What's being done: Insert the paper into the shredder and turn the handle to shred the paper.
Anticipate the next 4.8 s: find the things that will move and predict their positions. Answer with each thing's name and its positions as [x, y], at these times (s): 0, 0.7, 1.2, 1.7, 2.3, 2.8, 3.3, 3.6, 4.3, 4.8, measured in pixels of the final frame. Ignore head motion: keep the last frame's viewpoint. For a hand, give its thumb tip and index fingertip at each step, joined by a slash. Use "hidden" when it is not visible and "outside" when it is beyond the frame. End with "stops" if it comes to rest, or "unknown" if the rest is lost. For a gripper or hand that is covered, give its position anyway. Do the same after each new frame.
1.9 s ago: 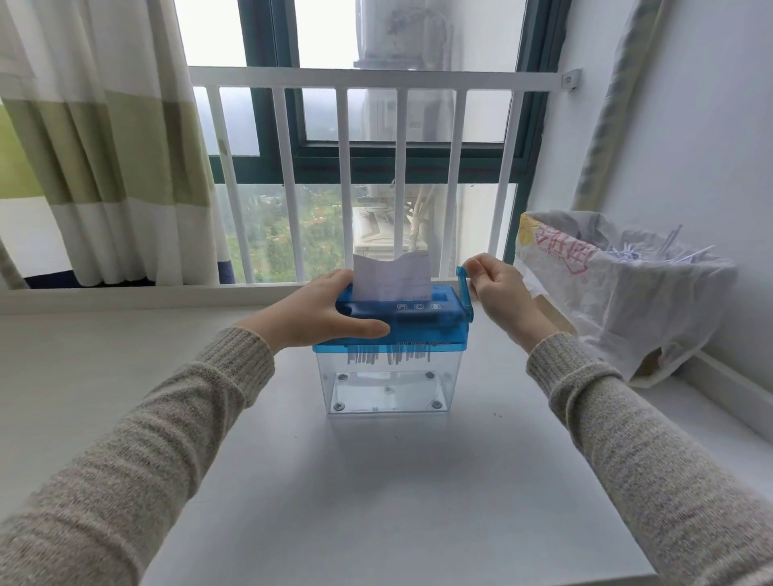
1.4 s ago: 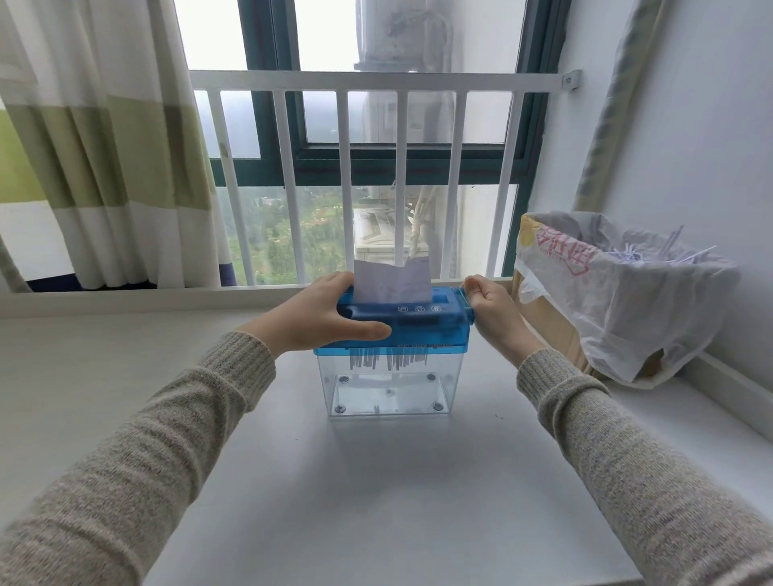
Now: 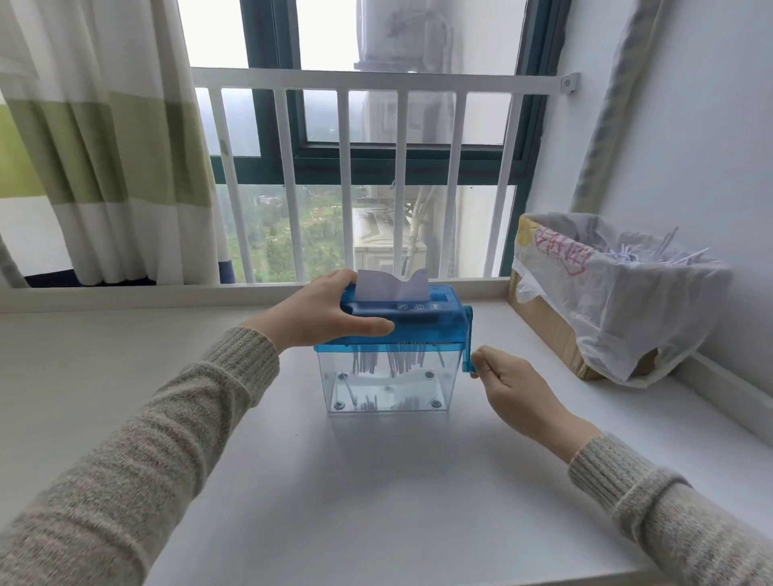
blue crank handle: [475, 367] [485, 365] [490, 358] [495, 350] [498, 304] [490, 282] [483, 263] [478, 259] [475, 260] [468, 268]
white paper: [393, 288] [392, 289] [393, 291] [393, 291] [392, 293] [392, 294] [388, 295] [388, 367] [388, 373] [388, 376]
left hand: [392, 325]/[367, 302] [393, 325]/[370, 298] [392, 328]/[374, 290] [387, 327]/[375, 287] stops
right hand: [475, 353]/[476, 379] [484, 368]/[483, 375] [492, 357]/[486, 364] [497, 340]/[487, 359] [498, 284]/[494, 324] [494, 259]/[485, 302] [486, 242]/[486, 283] [479, 237]/[479, 277] [477, 259]/[474, 260] [472, 265]/[468, 269]

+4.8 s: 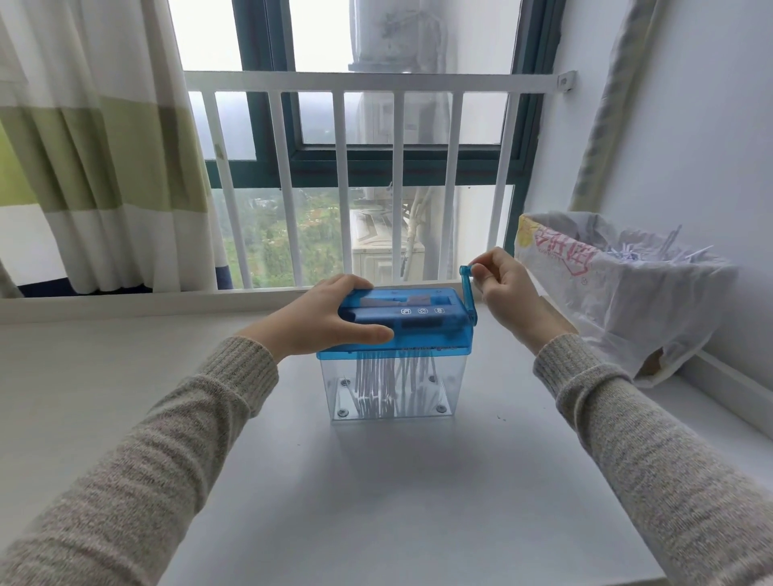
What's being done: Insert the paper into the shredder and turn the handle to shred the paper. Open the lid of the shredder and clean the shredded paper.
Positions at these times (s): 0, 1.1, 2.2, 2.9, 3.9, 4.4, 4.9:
blue crank handle: [470, 271] [474, 315] [475, 359] [483, 374] [492, 373] stops
right hand: [474, 268]/[470, 272] [471, 316]/[467, 330] [473, 347]/[469, 370] [483, 355]/[481, 389] [493, 344]/[492, 384] [464, 294]/[471, 297] [388, 315]/[397, 265]

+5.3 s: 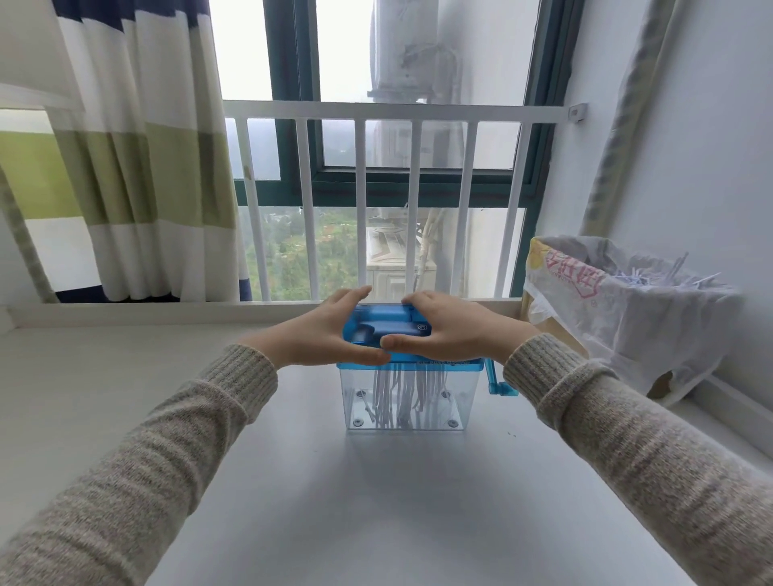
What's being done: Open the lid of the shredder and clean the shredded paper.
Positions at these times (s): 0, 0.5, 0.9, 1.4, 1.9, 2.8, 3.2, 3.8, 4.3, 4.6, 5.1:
blue shredder lid: [411, 335] [411, 335] [411, 335] [411, 335] [409, 338] [410, 337] [411, 335] [411, 333] [412, 308] [415, 299] [417, 294]
blue crank handle: [506, 389] [506, 389] [506, 389] [506, 389] [506, 389] [506, 389] [506, 389] [504, 382] [513, 360] [518, 350] [520, 349]
white paper: [407, 395] [407, 395] [407, 395] [407, 395] [407, 395] [407, 395] [407, 395] [408, 392] [409, 372] [411, 364] [410, 360]
left hand: [390, 359]/[374, 290] [366, 372]/[341, 288] [374, 389]/[335, 313] [388, 390]/[375, 335] [387, 386]/[374, 338] [386, 385]/[376, 335] [387, 385]/[372, 336] [387, 384]/[372, 335] [388, 385]/[361, 331] stops
right hand: [382, 342]/[400, 310] [378, 343]/[398, 316] [379, 342]/[397, 315] [378, 343]/[396, 316] [382, 358]/[396, 316] [388, 369]/[391, 322] [389, 362]/[390, 320] [388, 365]/[391, 312] [388, 335]/[390, 291] [390, 324]/[391, 276] [392, 318]/[395, 273]

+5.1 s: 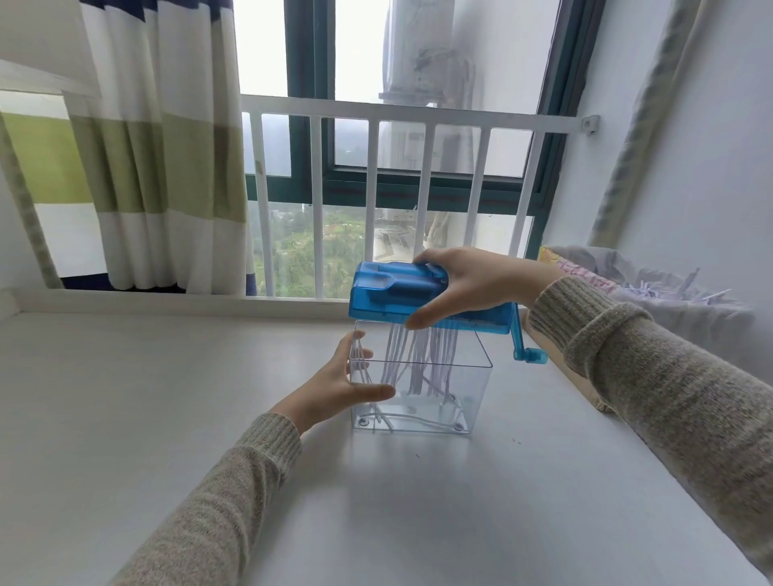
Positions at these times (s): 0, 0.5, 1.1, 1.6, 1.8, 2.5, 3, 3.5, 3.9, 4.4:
blue shredder lid: [429, 296] [431, 287] [426, 275] [423, 271] [425, 269] [435, 258] [436, 253] [427, 255] [425, 256] [433, 246]
blue crank handle: [533, 355] [538, 347] [535, 338] [533, 336] [534, 333] [543, 324] [545, 322] [535, 326] [531, 326] [538, 319]
white paper: [422, 361] [422, 352] [424, 345] [430, 342] [431, 341] [429, 341] [422, 389] [423, 410] stops
left hand: [396, 388]/[366, 330] [379, 347]/[362, 308] [441, 325]/[421, 284] [456, 308]/[438, 267] [452, 304]/[445, 270] [438, 316]/[445, 338] [441, 342]/[423, 331] [458, 306]/[442, 292] [442, 297]/[454, 317] [420, 300]/[429, 322]
right hand: [406, 319]/[408, 275] [410, 310]/[410, 266] [403, 294]/[406, 259] [399, 289]/[405, 257] [400, 287]/[406, 254] [408, 276]/[415, 244] [410, 271]/[417, 239] [399, 277]/[407, 242] [398, 273]/[405, 243] [406, 264]/[414, 235]

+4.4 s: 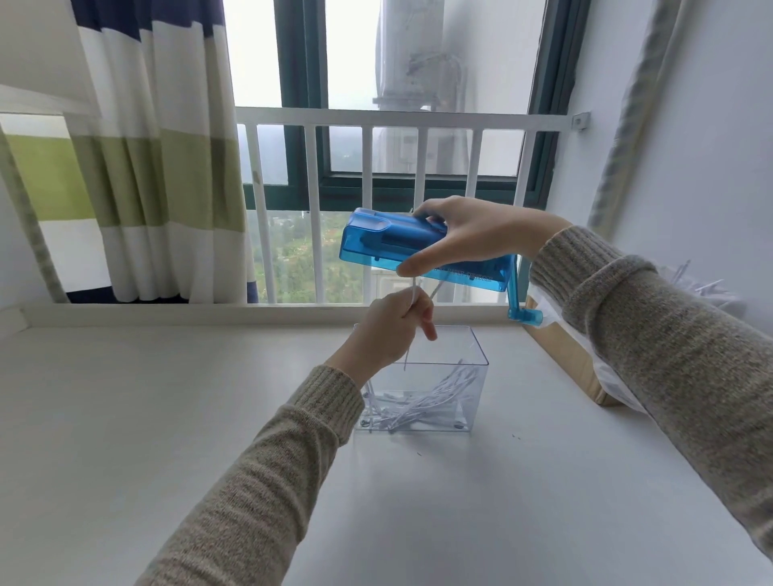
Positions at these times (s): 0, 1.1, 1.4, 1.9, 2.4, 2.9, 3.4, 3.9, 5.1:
blue shredder lid: [425, 249] [435, 250] [436, 254] [433, 260] [406, 259] [366, 261] [317, 290] [282, 337] [238, 390]
blue crank handle: [528, 315] [536, 318] [537, 320] [537, 328] [503, 352] [450, 395] [362, 424] [320, 440] [276, 463]
left hand: [415, 302]/[424, 323] [419, 322]/[416, 307] [396, 308]/[397, 297] [333, 288]/[338, 283] [299, 296]/[310, 286] [299, 303]/[314, 294] [262, 311]/[292, 302] [206, 318]/[261, 293] [169, 359]/[225, 349]
right hand: [399, 267]/[407, 238] [408, 267]/[417, 239] [410, 270]/[417, 241] [406, 278]/[414, 251] [379, 265]/[391, 259] [358, 245]/[346, 275] [367, 239]/[303, 270] [339, 292]/[286, 315] [298, 353]/[298, 338]

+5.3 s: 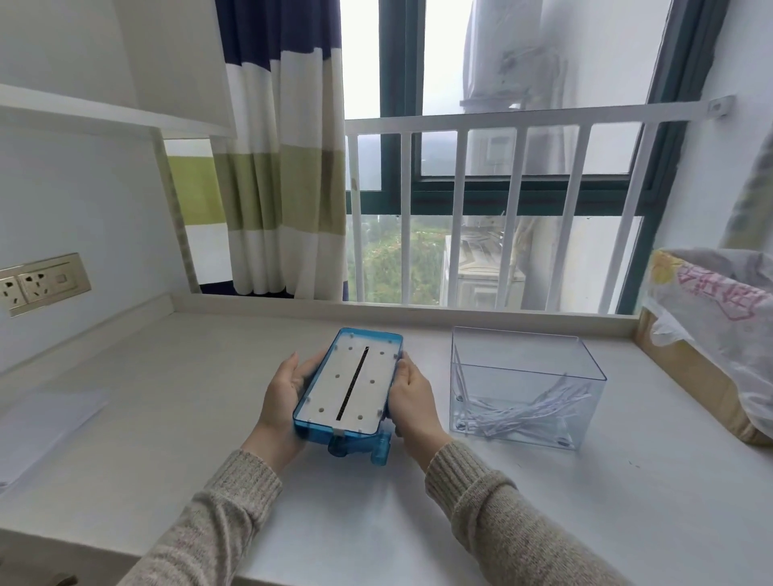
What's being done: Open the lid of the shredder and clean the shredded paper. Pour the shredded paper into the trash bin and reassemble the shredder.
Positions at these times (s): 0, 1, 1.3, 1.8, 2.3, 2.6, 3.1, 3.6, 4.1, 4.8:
blue shredder lid: [351, 384] [353, 398] [351, 402] stops
left hand: [298, 353]/[339, 352] [304, 354]/[345, 368] [309, 354]/[349, 374] [319, 352]/[333, 362] [332, 323]/[343, 317] [366, 320]/[381, 316] [443, 328]/[457, 325] [439, 328]/[441, 327] [415, 355]/[433, 351] [439, 363]/[452, 365]
right hand: [397, 356]/[386, 351] [403, 373]/[385, 390] [402, 378]/[386, 395] [396, 382]/[392, 390] [400, 350]/[386, 354] [435, 340]/[420, 351] [518, 333]/[505, 341] [630, 334]/[615, 339] [660, 363]/[606, 360] [602, 367]/[548, 384]

